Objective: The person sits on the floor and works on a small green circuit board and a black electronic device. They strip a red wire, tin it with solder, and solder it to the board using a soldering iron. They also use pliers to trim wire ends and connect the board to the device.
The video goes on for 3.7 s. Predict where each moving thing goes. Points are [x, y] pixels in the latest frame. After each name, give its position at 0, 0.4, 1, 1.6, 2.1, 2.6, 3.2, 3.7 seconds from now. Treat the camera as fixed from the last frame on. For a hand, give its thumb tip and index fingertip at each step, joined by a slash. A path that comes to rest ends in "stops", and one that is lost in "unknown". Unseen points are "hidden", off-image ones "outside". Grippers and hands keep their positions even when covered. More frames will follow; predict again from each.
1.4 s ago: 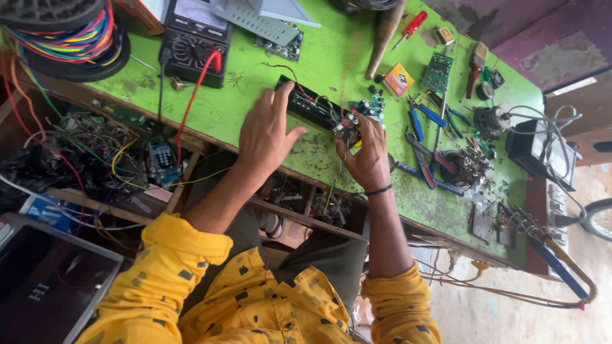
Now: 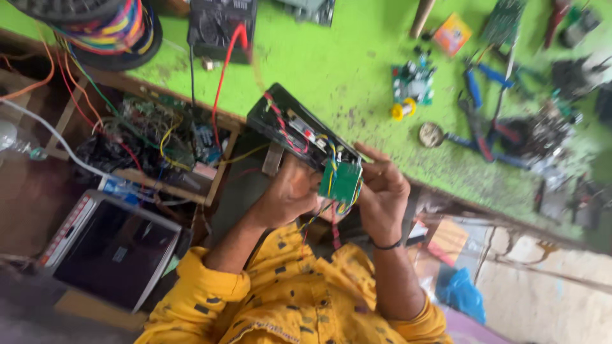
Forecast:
black plastic device panel: [299, 132] [296, 180] [309, 196] [306, 158] [304, 160] [299, 164] [289, 168] [289, 166]
small green circuit board with wires: [340, 181] [346, 220] [355, 220] [338, 185] [345, 204] [340, 209] [326, 215] [327, 214]
left hand: [327, 195]/[309, 127] [324, 227]/[312, 158] [342, 223]/[340, 177] [336, 193]/[324, 162] [341, 216]/[323, 167] [338, 216]/[319, 172] [332, 218]/[308, 177] [332, 218]/[310, 178]
right hand: [350, 176]/[359, 170] [345, 225]/[347, 202] [356, 215]/[358, 196] [355, 213]/[375, 193] [345, 232]/[368, 213] [338, 234]/[350, 218] [331, 240]/[340, 224] [330, 240]/[341, 225]

